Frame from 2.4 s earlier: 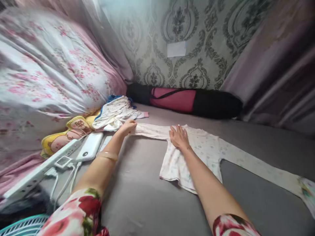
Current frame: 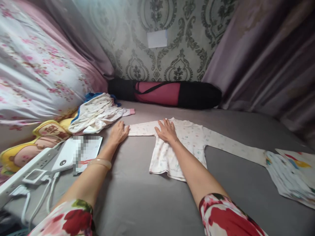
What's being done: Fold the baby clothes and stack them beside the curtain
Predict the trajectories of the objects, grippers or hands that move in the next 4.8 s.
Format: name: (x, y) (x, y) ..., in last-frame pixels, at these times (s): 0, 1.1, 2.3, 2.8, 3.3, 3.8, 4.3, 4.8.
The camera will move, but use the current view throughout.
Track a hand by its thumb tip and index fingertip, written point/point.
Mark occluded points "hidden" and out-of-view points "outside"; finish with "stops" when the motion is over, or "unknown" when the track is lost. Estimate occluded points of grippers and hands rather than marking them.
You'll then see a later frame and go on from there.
left hand: (128, 127)/(125, 123) (151, 156)/(145, 161) unknown
right hand: (156, 127)/(159, 121) (208, 189)/(205, 183) (218, 190)/(208, 191) (211, 147)/(206, 146) (210, 146)/(206, 147) (211, 144)/(206, 144) (190, 140)/(190, 134) (187, 173)/(184, 156)

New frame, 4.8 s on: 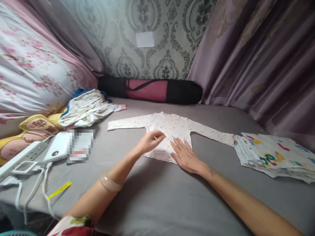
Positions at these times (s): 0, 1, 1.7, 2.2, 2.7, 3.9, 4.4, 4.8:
white patterned long-sleeve baby shirt: (168, 136) (166, 136) (166, 137) (165, 135) (166, 135) (166, 137) (161, 138) (162, 139)
left hand: (164, 138)/(165, 141) (145, 124)/(145, 125) (142, 123)/(142, 122) (144, 129)/(148, 125) (161, 145)/(162, 136) (137, 149)/(143, 143) (135, 150)/(141, 140) (136, 150)/(140, 141)
right hand: (172, 154)/(170, 142) (155, 129)/(157, 123) (136, 149)/(137, 138) (154, 139)/(147, 135) (163, 146)/(164, 136) (208, 155)/(200, 153) (231, 132)/(225, 131) (231, 137)/(228, 137)

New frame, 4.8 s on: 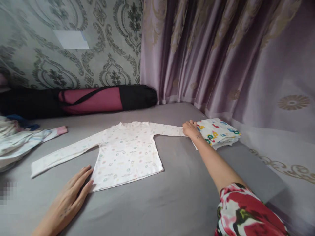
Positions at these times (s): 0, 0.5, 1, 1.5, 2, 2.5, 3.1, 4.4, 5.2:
white patterned long-sleeve baby shirt: (127, 152) (129, 149) (131, 149) (131, 151) (131, 151) (131, 150) (132, 151) (135, 152) (134, 151)
left hand: (89, 185)/(94, 169) (91, 182)/(94, 170) (131, 137)/(133, 131) (150, 132)/(150, 125) (155, 135)/(151, 123) (145, 123)/(141, 120) (116, 121)/(125, 128) (117, 127)/(112, 124) (110, 132)/(111, 128)
right hand: (185, 128)/(184, 128) (175, 122)/(175, 121) (162, 110)/(165, 108) (175, 108)/(178, 107) (168, 107)/(170, 105) (162, 107)/(164, 105) (122, 125)/(126, 118) (141, 127)/(142, 123) (141, 129)/(148, 123)

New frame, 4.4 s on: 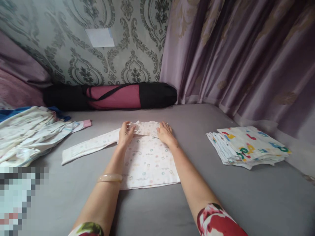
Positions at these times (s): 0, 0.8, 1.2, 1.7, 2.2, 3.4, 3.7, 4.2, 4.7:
left hand: (134, 126)/(130, 122) (128, 130)/(128, 126) (117, 125)/(118, 122) (129, 128)/(132, 125) (122, 127)/(126, 124) (125, 127)/(128, 126) (128, 130)/(131, 127) (129, 130)/(133, 128) (131, 132)/(134, 131)
right hand: (158, 128)/(159, 124) (158, 131)/(165, 124) (157, 128)/(164, 121) (153, 130)/(160, 124) (134, 134)/(135, 127) (128, 129)/(132, 122) (131, 129)/(135, 122) (143, 128)/(148, 121) (148, 128)/(153, 121)

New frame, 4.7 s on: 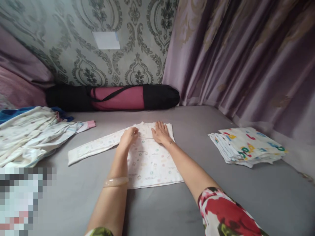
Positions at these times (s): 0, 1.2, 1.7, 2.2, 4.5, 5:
left hand: (136, 133)/(139, 132) (92, 141)/(85, 140) (81, 148)/(68, 147) (83, 132)/(82, 136) (129, 128)/(128, 128) (127, 127)/(126, 123)
right hand: (153, 128)/(157, 122) (144, 132)/(147, 124) (129, 138)/(130, 131) (128, 138)/(128, 136) (158, 129)/(154, 124) unknown

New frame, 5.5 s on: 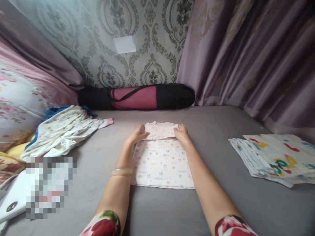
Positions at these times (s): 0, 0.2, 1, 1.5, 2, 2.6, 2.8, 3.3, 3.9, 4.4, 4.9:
left hand: (148, 133)/(146, 127) (149, 134)/(146, 127) (157, 132)/(159, 125) (157, 132)/(151, 126) (154, 132)/(146, 126) (147, 130)/(141, 126) (144, 130)/(141, 126) (135, 125)/(134, 125) (133, 128)/(134, 128) stops

